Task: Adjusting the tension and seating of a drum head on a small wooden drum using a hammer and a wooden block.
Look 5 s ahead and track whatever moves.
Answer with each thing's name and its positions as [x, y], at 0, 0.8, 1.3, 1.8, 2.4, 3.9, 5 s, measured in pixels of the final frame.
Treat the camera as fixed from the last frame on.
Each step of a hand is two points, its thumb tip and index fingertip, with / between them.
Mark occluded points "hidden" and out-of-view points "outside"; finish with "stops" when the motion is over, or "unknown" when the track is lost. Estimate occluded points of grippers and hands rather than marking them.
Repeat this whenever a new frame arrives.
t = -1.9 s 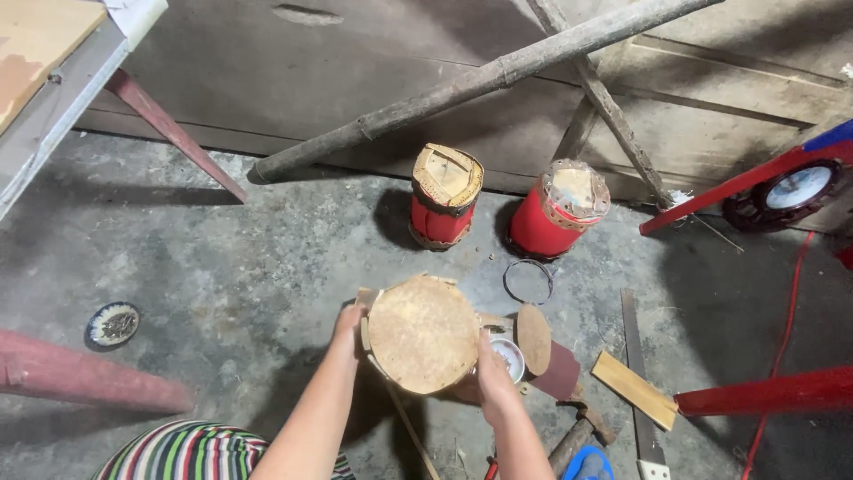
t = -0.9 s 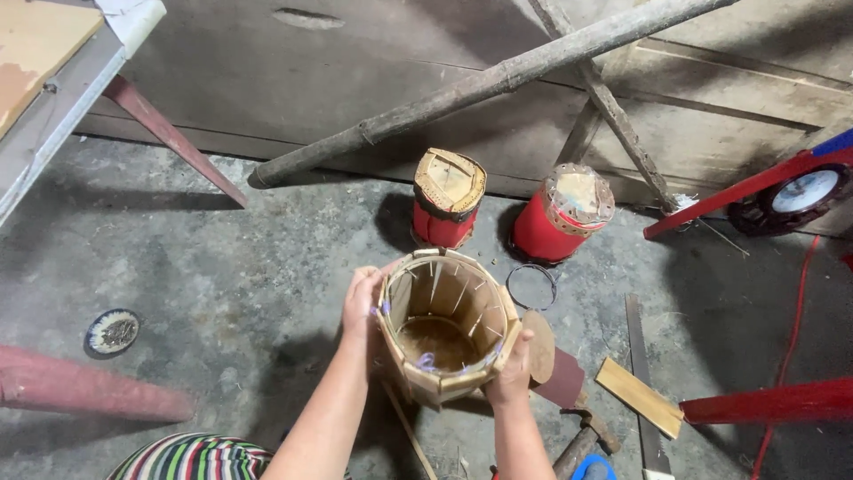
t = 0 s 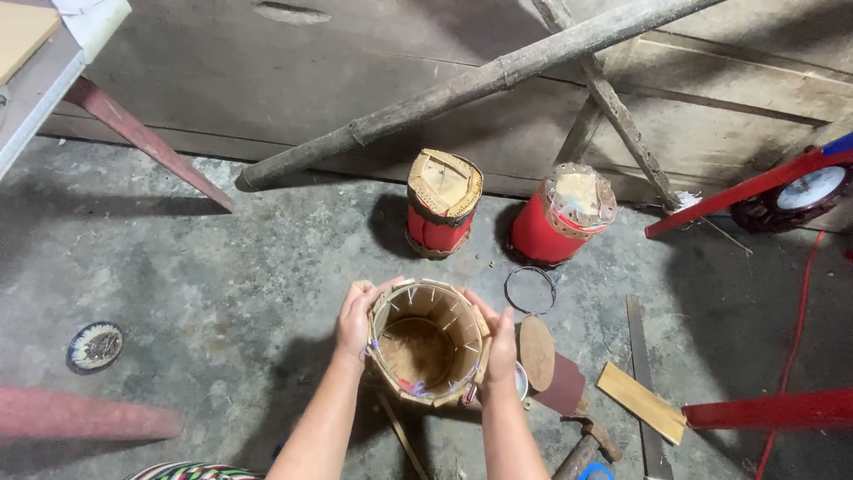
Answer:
unpainted wooden stave drum shell: [425, 343] [430, 347] [421, 361] stops
round wooden drum head disc: [536, 353] [536, 353] [536, 353] [529, 349] [473, 332] [430, 346] [434, 344]
left hand: [375, 288]/[373, 292] [385, 293]/[382, 299] [312, 248]/[328, 242] [241, 326]/[233, 310] [271, 337]/[283, 330] [304, 365]/[313, 359] [401, 292]/[406, 290]
right hand: [507, 308]/[459, 291] [488, 316]/[469, 298] [582, 365]/[567, 371] [534, 372]/[531, 375] [518, 341]/[523, 305] [493, 339]/[505, 307] [381, 370]/[411, 316]

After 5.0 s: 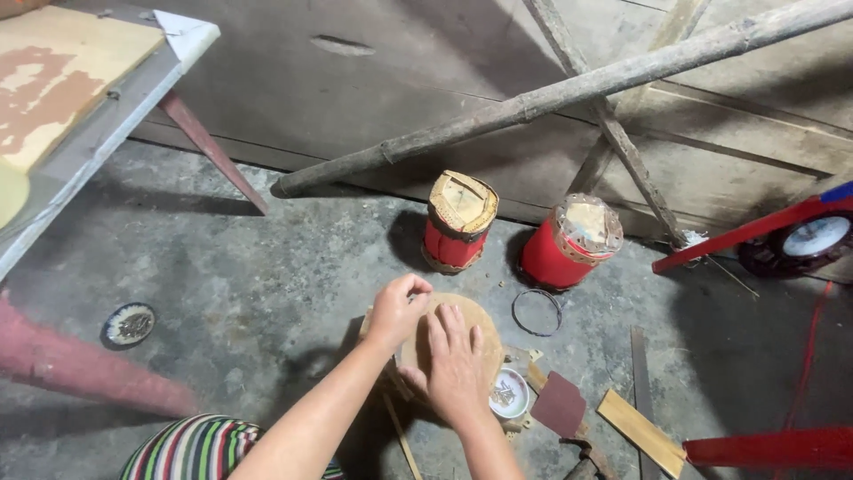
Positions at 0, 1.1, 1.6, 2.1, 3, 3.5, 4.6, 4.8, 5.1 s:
right hand: [400, 366]/[431, 318] [404, 370]/[432, 334] [402, 371]/[431, 346] [405, 373]/[431, 345] [459, 328]/[471, 301] [475, 317]/[470, 301] [471, 318]/[467, 296] [465, 321]/[457, 302] [451, 316]/[446, 298]

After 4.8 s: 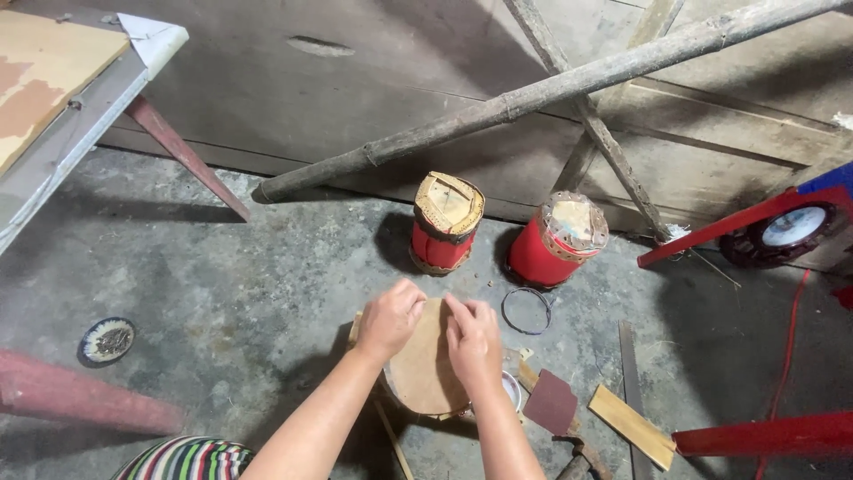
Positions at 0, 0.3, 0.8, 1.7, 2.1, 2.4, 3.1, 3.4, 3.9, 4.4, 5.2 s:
right hand: [454, 321]/[445, 302] [439, 317]/[434, 299] [429, 307]/[426, 304] [425, 310]/[428, 311] [428, 310]/[428, 310] [429, 310]/[430, 311] [435, 306]/[435, 307] [436, 306]/[436, 308] [433, 308]/[433, 309] [430, 306]/[430, 309] [560, 452]/[575, 460]

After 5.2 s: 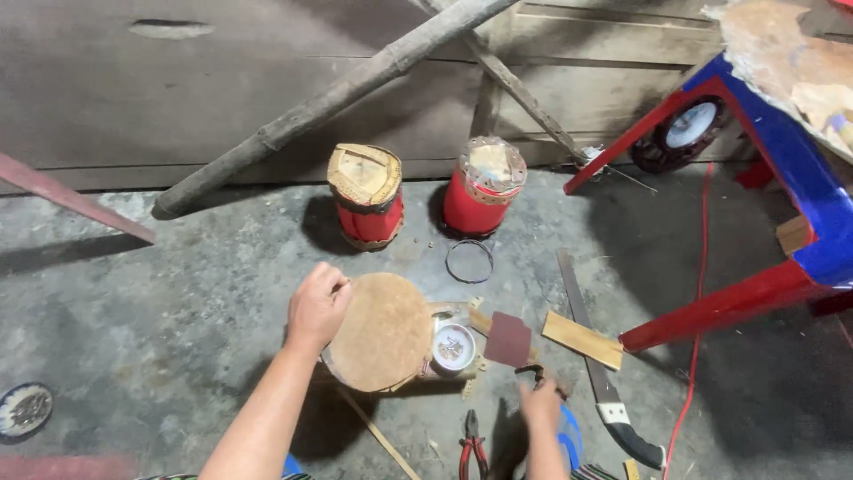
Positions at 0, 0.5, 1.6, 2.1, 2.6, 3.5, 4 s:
claw hammer with wooden handle: [542, 391] [540, 397] [398, 336] [392, 333] [386, 341] [390, 337] [394, 335]
right hand: [523, 382]/[538, 385] [522, 405]/[558, 409] [396, 354]/[407, 292] [389, 355]/[398, 296] [384, 361]/[391, 299] [389, 355]/[396, 297] [393, 353]/[403, 292]

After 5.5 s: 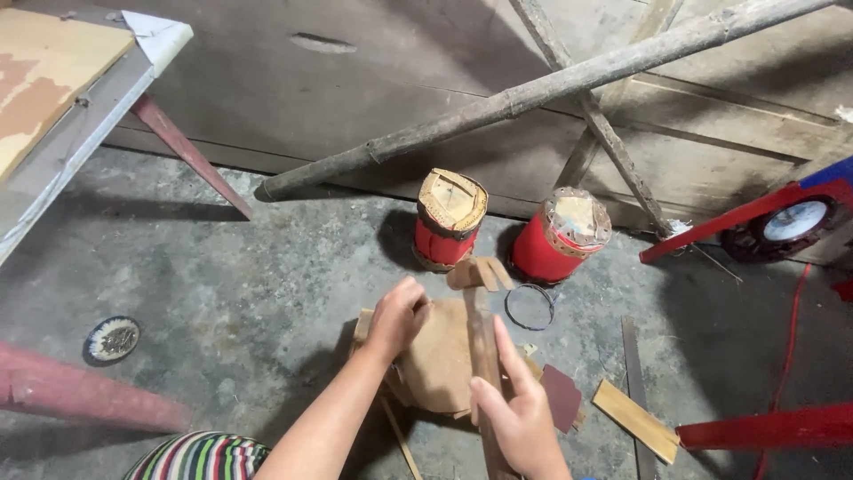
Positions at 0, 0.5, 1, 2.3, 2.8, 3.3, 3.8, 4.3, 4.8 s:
claw hammer with wooden handle: [485, 363] [482, 366] [477, 369] [469, 361] [469, 364] [468, 366] [465, 369] [475, 366] [473, 369]
right hand: [477, 381]/[499, 322] [475, 380]/[495, 331] [469, 379]/[491, 332] [461, 375]/[477, 321] [464, 371]/[478, 323] [460, 375]/[476, 323] [457, 383]/[474, 330] [467, 378]/[486, 329] [464, 378]/[484, 330]

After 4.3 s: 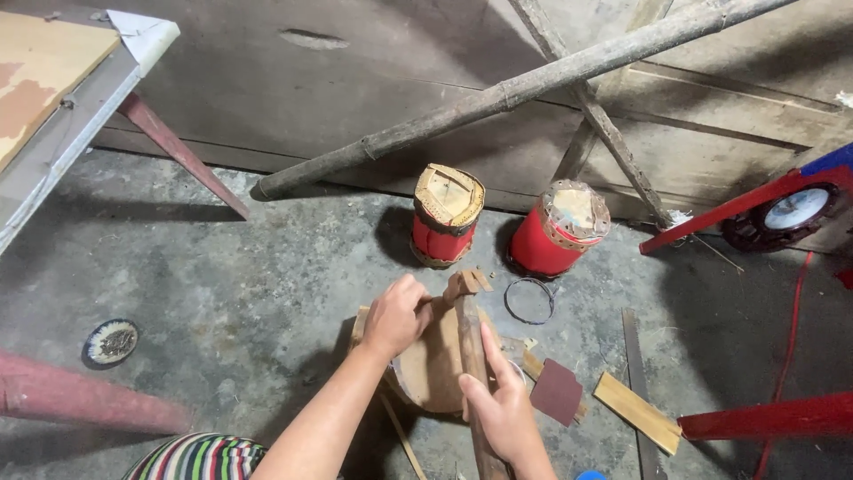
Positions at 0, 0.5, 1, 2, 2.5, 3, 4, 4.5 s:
right hand: [466, 374]/[485, 325] [463, 375]/[482, 327] [477, 372]/[495, 326] [479, 380]/[500, 324] [473, 384]/[491, 326] [467, 381]/[486, 329] [475, 384]/[496, 331] [477, 388]/[498, 328]

